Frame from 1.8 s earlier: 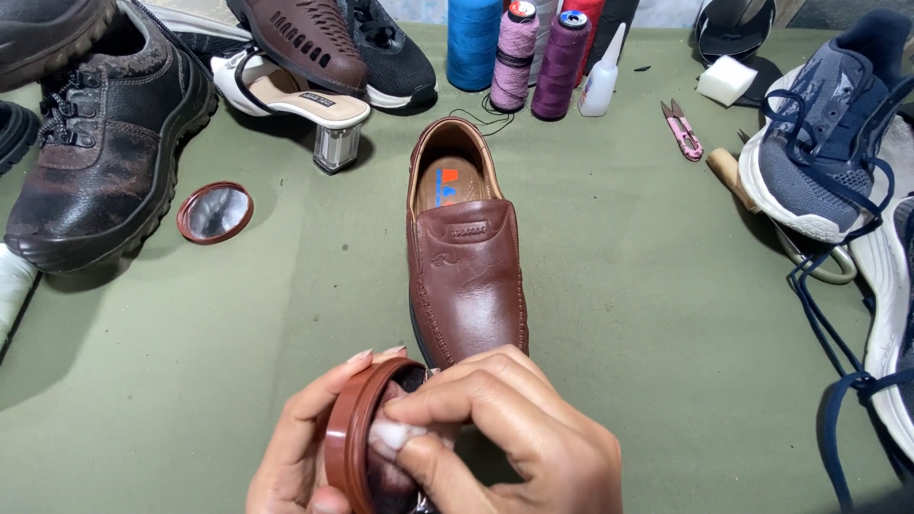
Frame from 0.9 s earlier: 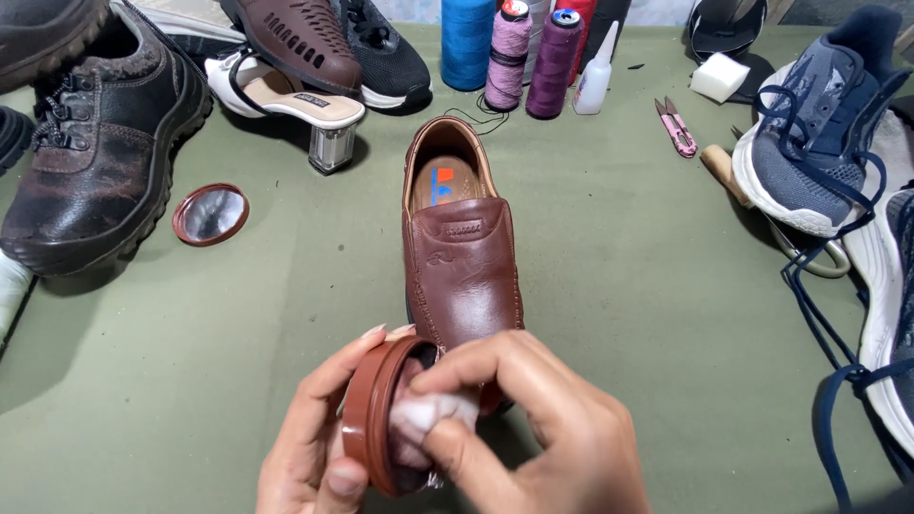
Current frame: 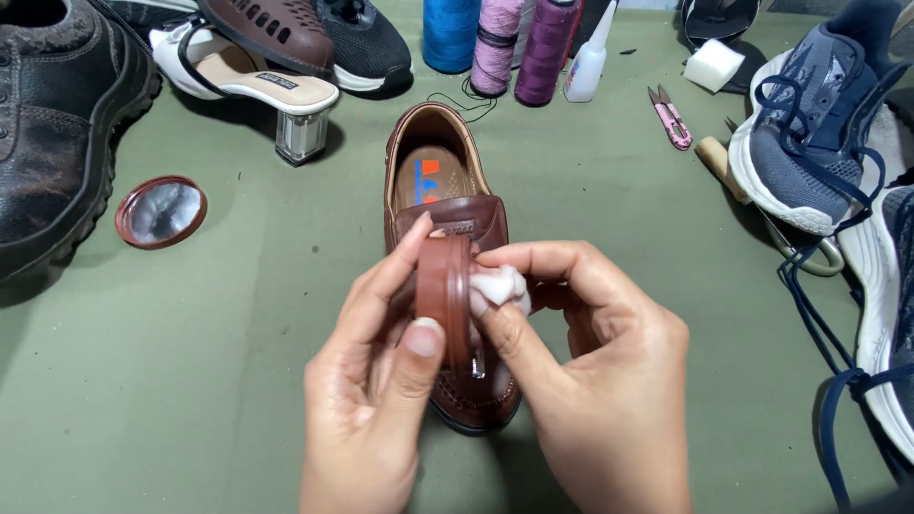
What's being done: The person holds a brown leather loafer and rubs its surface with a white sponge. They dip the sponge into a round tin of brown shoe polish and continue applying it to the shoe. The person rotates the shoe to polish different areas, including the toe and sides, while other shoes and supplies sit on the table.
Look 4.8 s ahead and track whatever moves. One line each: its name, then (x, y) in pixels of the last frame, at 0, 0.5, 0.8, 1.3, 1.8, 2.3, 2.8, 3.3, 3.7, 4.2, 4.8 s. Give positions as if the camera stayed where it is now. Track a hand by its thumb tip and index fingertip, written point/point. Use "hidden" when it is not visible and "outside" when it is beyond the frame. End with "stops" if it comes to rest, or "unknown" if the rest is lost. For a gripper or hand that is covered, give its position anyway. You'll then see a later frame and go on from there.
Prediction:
round tin of brown shoe polish: (446, 304) (434, 296) (449, 306) (454, 306) (472, 310) (475, 310) (477, 313) (479, 315) (460, 317) (456, 316) (493, 313)
polish-stained white sponge: (497, 288) (483, 295) (490, 309) (505, 288) (518, 295) (522, 298) (515, 313) (515, 311) (531, 295) (496, 309) (526, 324)
left hand: (429, 324)/(426, 229) (394, 316)/(423, 233) (413, 322)/(429, 236) (432, 316)/(435, 233) (453, 324)/(446, 237) (446, 321)/(449, 242) (458, 321)/(456, 239) (459, 325)/(464, 245) (417, 315)/(435, 240) (424, 316)/(434, 241) (472, 338)/(481, 253)
right hand: (478, 296)/(483, 270) (464, 297)/(469, 281) (476, 308)/(479, 287) (497, 294)/(501, 271) (508, 298)/(512, 278) (501, 307)/(504, 287) (500, 319)/(502, 296) (501, 316)/(501, 301) (544, 302)/(554, 276) (502, 313)/(510, 295) (509, 334)/(502, 312)

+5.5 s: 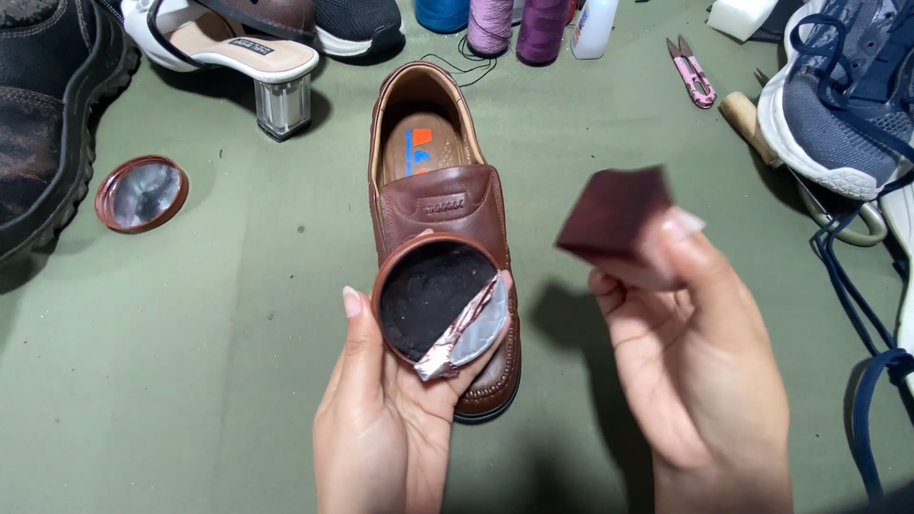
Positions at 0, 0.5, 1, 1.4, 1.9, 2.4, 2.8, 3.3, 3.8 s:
round tin of brown shoe polish: (440, 304) (415, 337) (382, 310) (38, 362) (38, 339) (400, 332) (528, 377) (365, 299) (285, 283)
polish-stained white sponge: (620, 224) (610, 225) (599, 229) (583, 232) (575, 237) (564, 239) (562, 239) (556, 241) (554, 242)
left hand: (351, 295)/(429, 253) (335, 292)/(426, 277) (310, 302)/(393, 263) outside/(44, 324) (22, 336)/(12, 316) (405, 455)/(362, 252) (432, 361)/(466, 265) (227, 374)/(255, 242) (198, 245)/(209, 200)
right hand: (632, 251)/(624, 221) (636, 226)/(624, 219) (632, 226)/(608, 221) (614, 226)/(591, 228) (603, 231)/(582, 231) (595, 234)/(575, 231) (592, 227)/(556, 220) (582, 231)/(565, 233) (582, 231)/(566, 229)

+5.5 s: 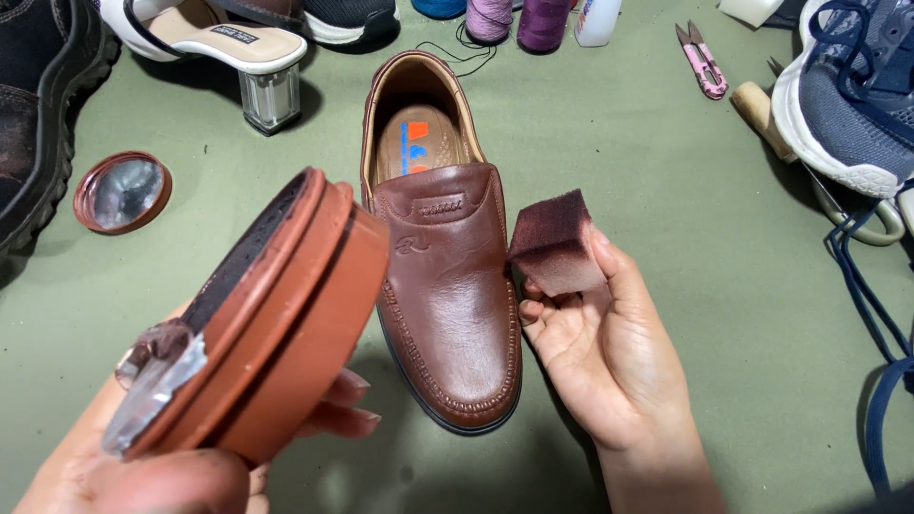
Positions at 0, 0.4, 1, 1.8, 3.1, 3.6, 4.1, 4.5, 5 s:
brown leather loafer: (444, 237) (444, 237) (444, 237) (444, 237) (444, 237) (459, 244) (477, 229) (453, 210) (445, 207)
round tin of brown shoe polish: hidden (226, 321) (276, 287) (273, 278) outside stops
polish-stained white sponge: (556, 244) (555, 245) (558, 244) (562, 243) (560, 245) (551, 247) (575, 244) (568, 246) (504, 273)
right hand: (585, 236)/(569, 232) (584, 236)/(565, 232) (588, 238)/(571, 229) (591, 234)/(581, 230) (588, 238)/(575, 231) (586, 240)/(564, 229) (609, 235)/(589, 230) (609, 243)/(584, 232) (503, 290)/(537, 241)

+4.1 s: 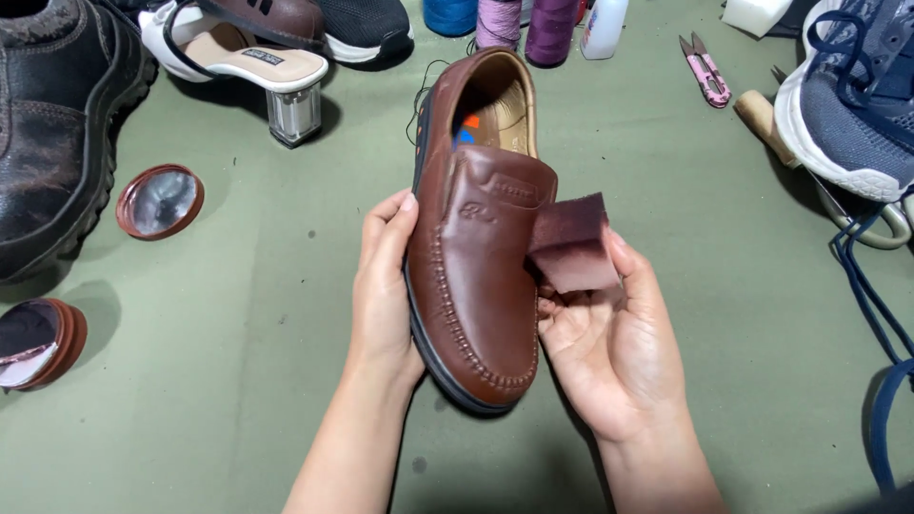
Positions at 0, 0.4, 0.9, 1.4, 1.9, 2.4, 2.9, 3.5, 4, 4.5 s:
brown leather loafer: (480, 231) (460, 213) (453, 210) stops
polish-stained white sponge: (574, 246) (566, 247) (504, 272) (479, 250) (490, 264) (497, 256) (502, 245) (497, 257) (556, 231) (555, 238)
left hand: (405, 204)/(415, 200) (397, 202)/(423, 177) (391, 198)/(415, 182) (390, 197)/(414, 182) (393, 200)/(415, 184) (392, 198)/(414, 187) (393, 196)/(411, 183) (394, 196)/(409, 179) (391, 198)/(418, 183) (393, 199)/(416, 186)
right hand: (606, 236)/(587, 232) (604, 243)/(581, 234) (503, 287)/(534, 241) (448, 264)/(486, 219) (471, 267)/(493, 237) (483, 266)/(494, 234) (476, 258)/(494, 220) (470, 270)/(493, 226) (551, 232)/(598, 204) (533, 233)/(562, 207)

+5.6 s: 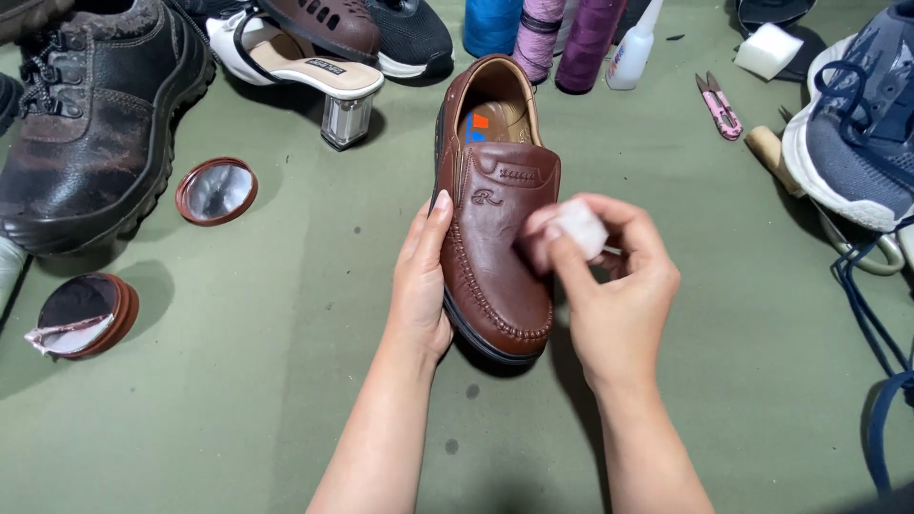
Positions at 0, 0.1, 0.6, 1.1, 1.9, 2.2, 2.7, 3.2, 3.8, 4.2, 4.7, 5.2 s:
polish-stained white sponge: (566, 234) (559, 227) (568, 230) (522, 231) (583, 212) (544, 217) (537, 223) (525, 236) (557, 231) (565, 234) (572, 238) (555, 236)
right hand: (553, 238)/(573, 211) (540, 233)/(568, 205) (553, 241)/(573, 204) (509, 241)/(528, 208) (559, 230)/(610, 195) (519, 245)/(562, 184) (524, 240)/(546, 190) (523, 248)/(527, 200) (551, 242)/(558, 204) (560, 245)/(571, 210) (564, 245)/(579, 219) (548, 239)/(567, 205)

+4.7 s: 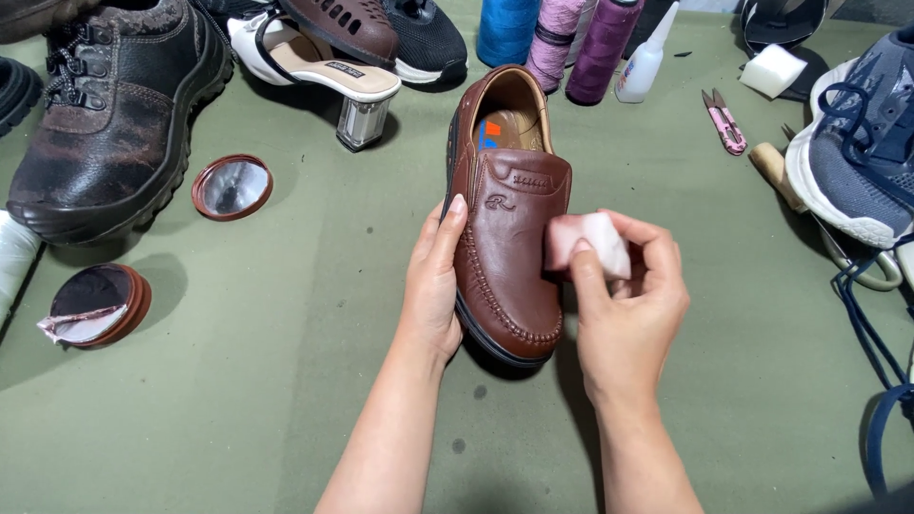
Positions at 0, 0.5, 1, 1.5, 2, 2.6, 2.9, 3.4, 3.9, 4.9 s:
polish-stained white sponge: (586, 244) (570, 242) (538, 225) (548, 264) (599, 222) (527, 265) (533, 284) (550, 225) (556, 268) (541, 251)
right hand: (577, 251)/(593, 226) (563, 244)/(582, 212) (537, 246)/(544, 218) (551, 286)/(537, 270) (596, 244)/(626, 197) (526, 282)/(518, 272) (535, 300)/(533, 302) (540, 235)/(556, 224) (546, 285)/(549, 290) (524, 254)/(536, 268)

